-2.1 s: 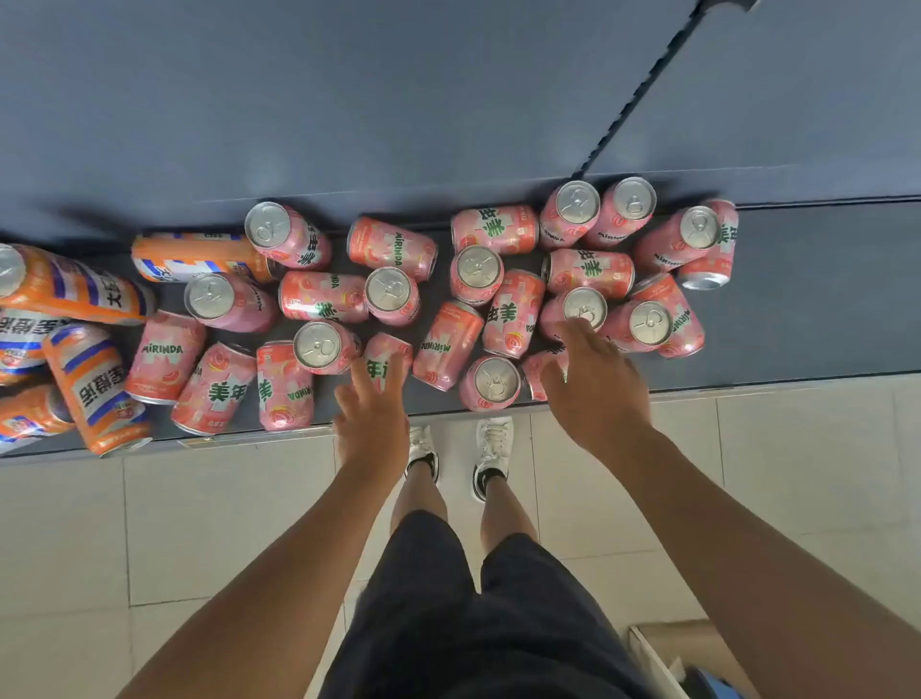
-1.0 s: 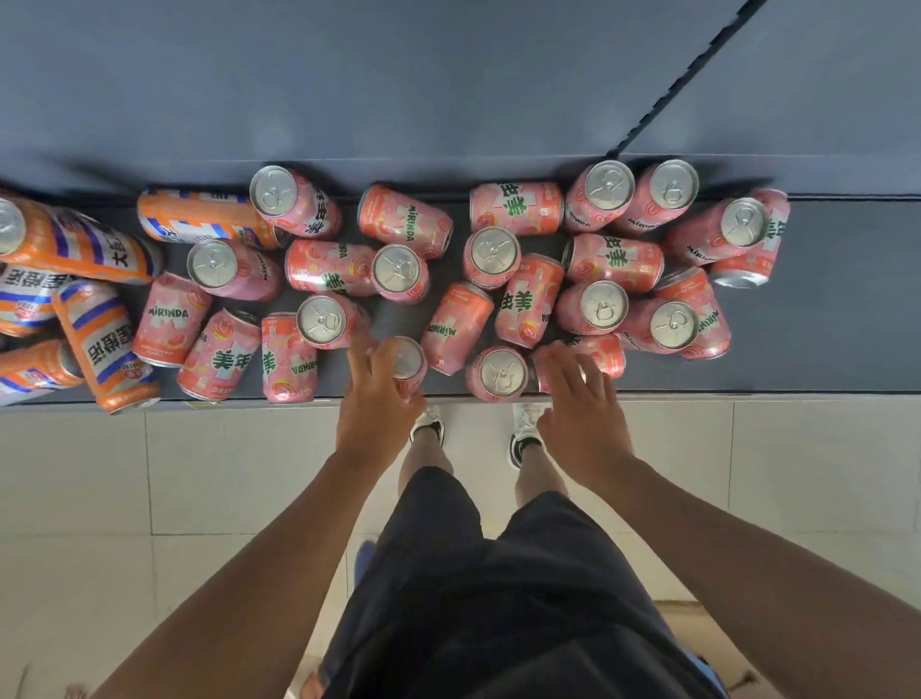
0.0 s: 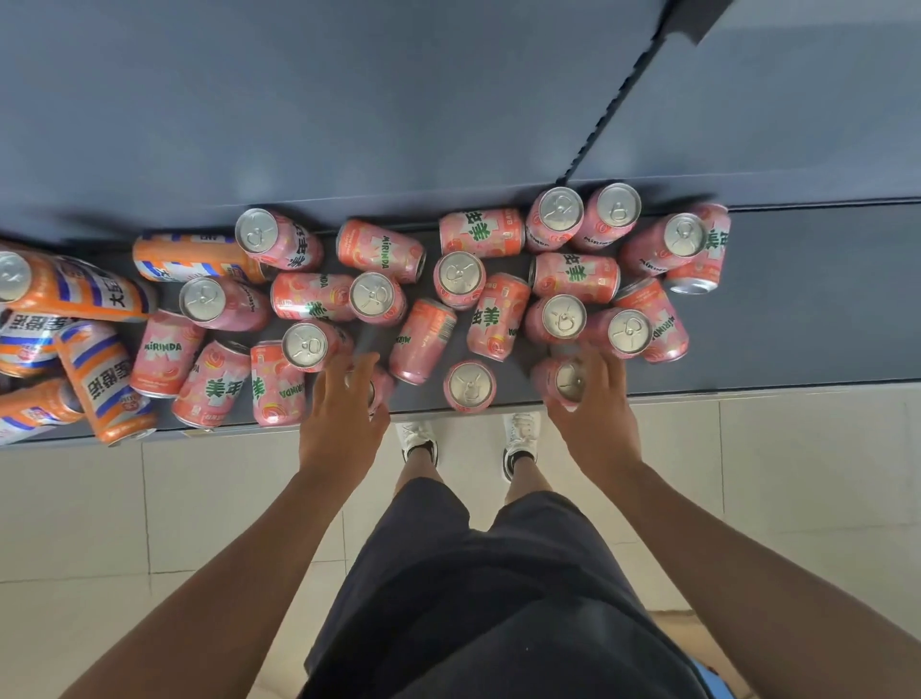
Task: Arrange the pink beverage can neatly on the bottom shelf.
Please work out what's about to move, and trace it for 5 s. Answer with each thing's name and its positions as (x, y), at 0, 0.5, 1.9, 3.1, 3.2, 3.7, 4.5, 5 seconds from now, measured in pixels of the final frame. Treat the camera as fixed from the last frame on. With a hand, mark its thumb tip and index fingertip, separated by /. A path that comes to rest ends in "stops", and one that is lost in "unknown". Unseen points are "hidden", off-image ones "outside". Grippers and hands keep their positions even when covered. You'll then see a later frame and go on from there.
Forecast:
pink Mirinda can: (380, 251) (380, 251) (380, 251) (380, 251) (380, 251) (379, 243) (403, 248) (360, 251)
pink Mirinda can: (574, 277) (574, 277) (574, 277) (574, 277) (574, 277) (570, 273) (548, 269) (556, 268)
left hand: (385, 407)/(370, 356) (411, 380)/(393, 334) (422, 389)/(407, 344) (441, 347)/(440, 316) (425, 329)/(429, 301) (419, 267)/(405, 242) (406, 232)/(419, 222) (329, 239)/(356, 219)
right hand: (547, 394)/(575, 353) (514, 339)/(525, 313) (470, 326)/(524, 349) (480, 330)/(496, 295) (489, 318)/(504, 282) (541, 287)/(566, 262) (550, 251)/(552, 261) (572, 252)/(568, 230)

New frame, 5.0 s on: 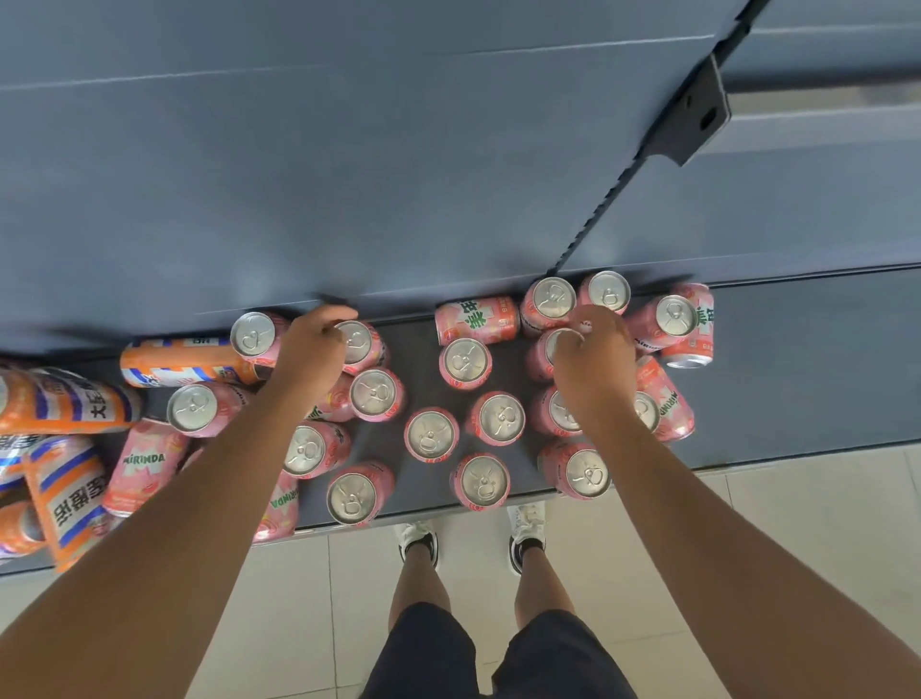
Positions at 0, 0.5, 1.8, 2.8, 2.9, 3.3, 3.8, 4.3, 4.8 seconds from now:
pink Mirinda can: (319, 398) (291, 402) (297, 398) (283, 399) stops
pink Mirinda can: (476, 320) (465, 321) (456, 320) stops
pink Mirinda can: (663, 399) (663, 399) (663, 399) (663, 399) (663, 399) (663, 399) (663, 399) (652, 394) (712, 413)
left hand: (328, 338)/(355, 316) (320, 393)/(322, 403) (345, 396)/(324, 369) (280, 440)/(265, 397) (285, 446)/(269, 405) (387, 472)/(362, 425) (556, 467)/(532, 423) (713, 369)/(704, 333) (729, 310)/(711, 285)
right hand: (572, 339)/(565, 318) (423, 323)/(462, 302) (443, 308)/(450, 323) (424, 332)/(459, 290) (417, 345)/(444, 303) (515, 395)/(531, 355) (685, 427)/(698, 398) (646, 422)/(670, 393) (709, 429)/(738, 399)

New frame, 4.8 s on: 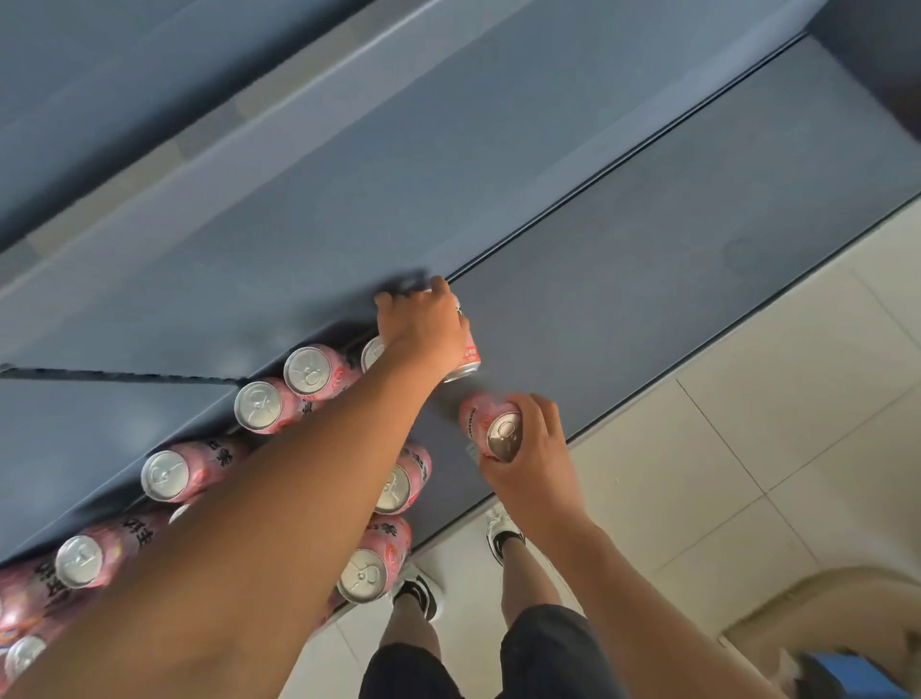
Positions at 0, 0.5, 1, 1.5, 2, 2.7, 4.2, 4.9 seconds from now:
pink Mirinda can: (491, 425) (487, 420) (476, 411) (488, 404) (488, 404) (488, 404) hidden hidden
pink Mirinda can: (455, 340) (474, 334) (462, 340) (459, 341) (459, 341) (459, 341) hidden hidden
left hand: (455, 311)/(433, 290) (487, 338)/(478, 280) (461, 358)/(466, 304) (289, 506)/(253, 450) outside outside outside outside
right hand: (480, 454)/(501, 402) (483, 447)/(485, 391) (460, 440)/(474, 382) (312, 492)/(333, 411) outside outside outside outside

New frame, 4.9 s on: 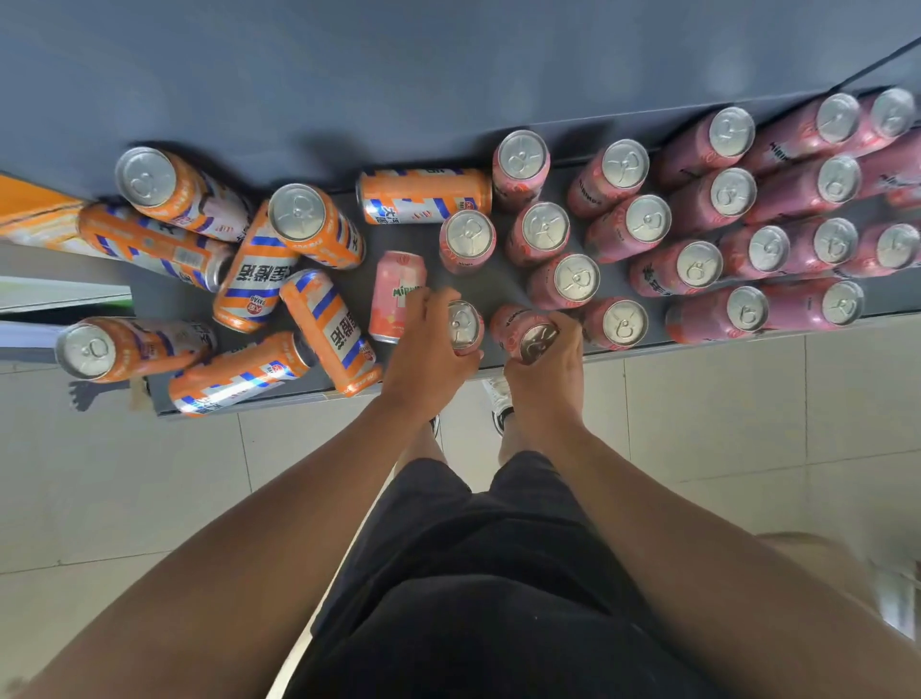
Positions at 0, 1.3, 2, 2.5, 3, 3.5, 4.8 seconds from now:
left hand: (481, 356)/(458, 301) (436, 280)/(388, 244) (409, 316)/(375, 263) (406, 327)/(370, 275) (427, 322)/(396, 266) (405, 332)/(367, 281) (260, 406)/(247, 358)
right hand: (514, 361)/(547, 319) (430, 249)/(432, 205) (438, 233)/(437, 171) (430, 240)/(429, 173) (408, 220)/(405, 153) (427, 248)/(415, 186) (314, 405)/(332, 356)

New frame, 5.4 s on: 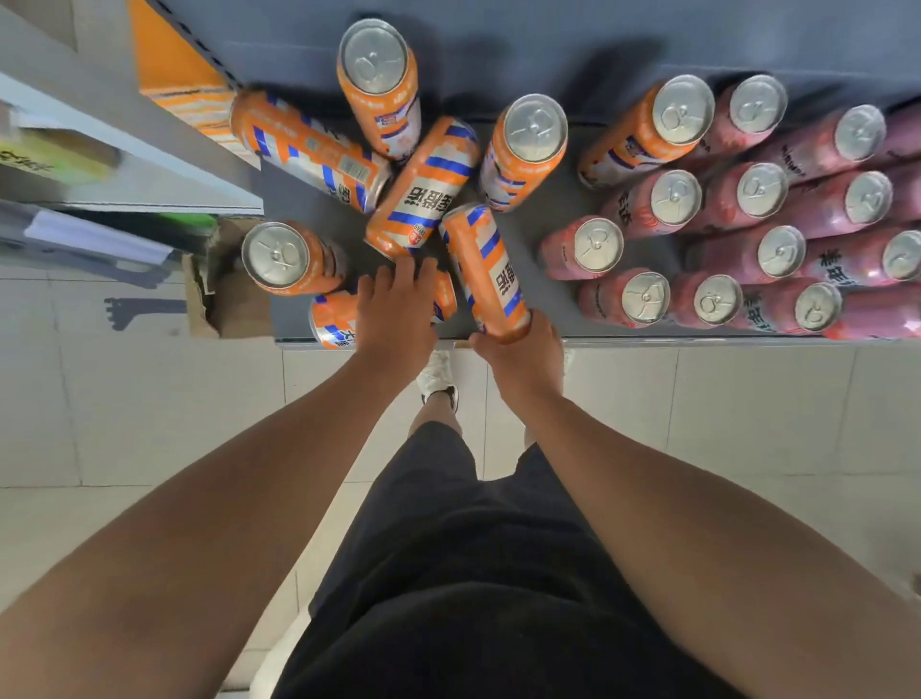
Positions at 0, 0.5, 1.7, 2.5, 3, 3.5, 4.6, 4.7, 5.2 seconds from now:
tall orange soda can: (485, 271) (506, 279) (580, 312) (586, 309) stops
tall orange soda can: (381, 307) (424, 288) (521, 255) (528, 260) stops
tall orange soda can: (309, 151) (309, 151) (309, 151) (309, 151) (319, 159) stops
left hand: (429, 329)/(425, 263) (447, 328)/(428, 256) (556, 299)/(524, 209) (278, 171)/(250, 119) (296, 111)/(288, 131) (326, 115)/(309, 149) (348, 187)/(309, 115) (341, 195)/(304, 120) (342, 195)/(294, 95)
right hand: (470, 333)/(512, 312) (492, 321)/(533, 266) (559, 339)/(607, 275) (403, 313)/(401, 256) (407, 231)/(437, 218) (370, 198)/(409, 222) (381, 190)/(408, 119) (382, 184)/(421, 108) (412, 214)/(437, 149)

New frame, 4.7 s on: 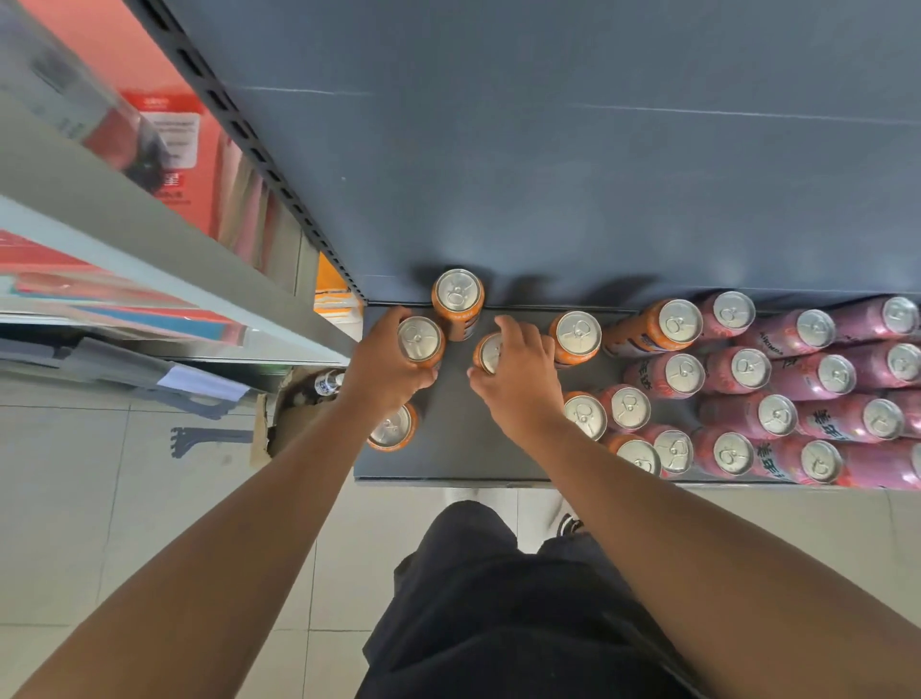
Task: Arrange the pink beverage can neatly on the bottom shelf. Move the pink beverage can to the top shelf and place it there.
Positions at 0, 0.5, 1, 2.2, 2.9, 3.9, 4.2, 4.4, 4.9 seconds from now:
pink Mirinda can: (666, 450) (666, 450) (666, 450) (667, 454) (725, 518) outside outside outside hidden
pink Mirinda can: hidden hidden hidden (712, 451) (811, 518) outside outside outside outside
left hand: (440, 372)/(419, 325) (452, 380)/(429, 321) (623, 484)/(616, 421) (675, 462)/(628, 435) (733, 512)/(698, 504) outside outside outside outside
right hand: (472, 367)/(499, 318) (500, 393)/(516, 350) (696, 459)/(721, 407) (692, 471)/(715, 435) (784, 541)/(801, 503) outside outside outside outside

